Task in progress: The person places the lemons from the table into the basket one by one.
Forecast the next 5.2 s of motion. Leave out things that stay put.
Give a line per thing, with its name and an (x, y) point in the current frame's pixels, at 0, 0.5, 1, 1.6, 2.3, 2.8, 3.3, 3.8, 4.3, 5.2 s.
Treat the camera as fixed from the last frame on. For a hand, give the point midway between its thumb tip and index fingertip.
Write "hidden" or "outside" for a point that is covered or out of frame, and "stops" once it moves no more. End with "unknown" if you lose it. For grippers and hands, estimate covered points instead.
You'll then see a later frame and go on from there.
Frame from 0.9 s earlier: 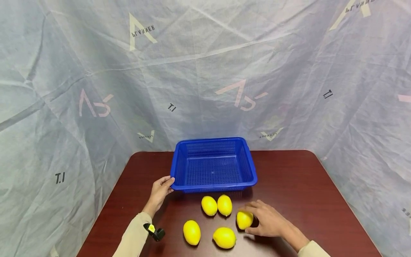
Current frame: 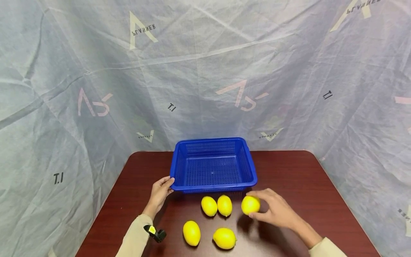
yellow lemon: (250, 205) (244, 163) (233, 152) (226, 153) (225, 156) (227, 159) stops
right hand: (248, 205) (242, 163) (231, 152) (225, 152) (225, 155) (225, 151) (230, 149) (236, 191) (227, 225) (220, 241)

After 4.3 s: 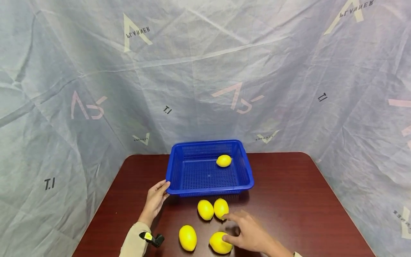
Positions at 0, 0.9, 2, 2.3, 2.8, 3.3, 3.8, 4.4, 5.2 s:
yellow lemon: (221, 243) (220, 243) (224, 185) (219, 168) (212, 156) (207, 155) (206, 160) stops
right hand: (222, 228) (216, 245) (220, 186) (215, 168) (209, 156) (205, 155) (205, 160) (205, 159) (215, 158)

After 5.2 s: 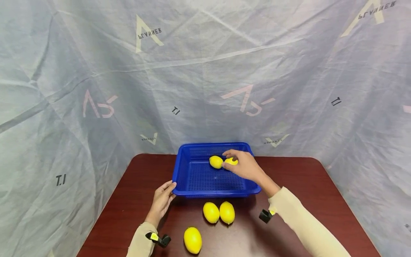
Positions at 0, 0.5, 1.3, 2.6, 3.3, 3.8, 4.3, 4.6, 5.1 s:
yellow lemon: (227, 213) (227, 213) (227, 212) (229, 212) (227, 194) (219, 171) (212, 160) (207, 158) (202, 162)
right hand: (222, 160) (228, 191) (228, 211) (228, 211) (225, 193) (217, 170) (210, 158) (205, 158) (201, 161)

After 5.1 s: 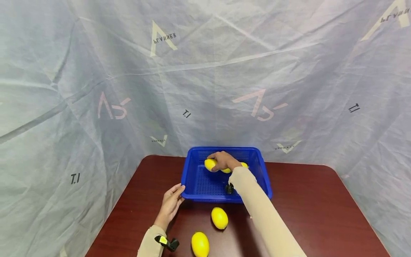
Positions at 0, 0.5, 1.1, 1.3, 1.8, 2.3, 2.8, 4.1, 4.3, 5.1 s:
yellow lemon: (220, 218) (220, 218) (220, 218) (220, 218) (220, 218) (220, 218) (219, 218) (219, 217) (220, 218) (221, 200)
right hand: (210, 165) (209, 168) (210, 160) (215, 159) (229, 179) (226, 207) (220, 218) (217, 218) (218, 218) (219, 201)

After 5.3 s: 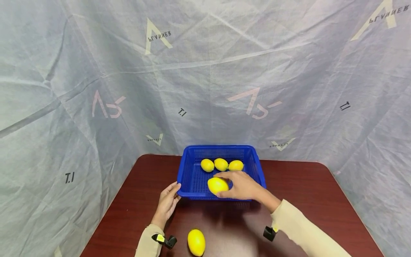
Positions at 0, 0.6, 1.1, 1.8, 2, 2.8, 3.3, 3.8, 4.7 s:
yellow lemon: (218, 186) (213, 171) (210, 170) (211, 174) stops
right hand: (216, 186) (211, 171) (209, 170) (209, 174) (208, 174) (208, 165) (209, 170) (208, 192) (198, 232)

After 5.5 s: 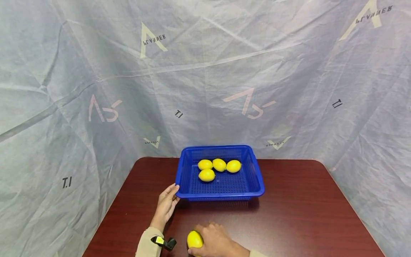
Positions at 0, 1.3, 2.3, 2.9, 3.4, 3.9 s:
yellow lemon: (195, 241) (214, 200) (226, 170) (226, 172) (225, 174) (222, 175)
right hand: (192, 244) (212, 201) (224, 170) (224, 171) (223, 173) (225, 170)

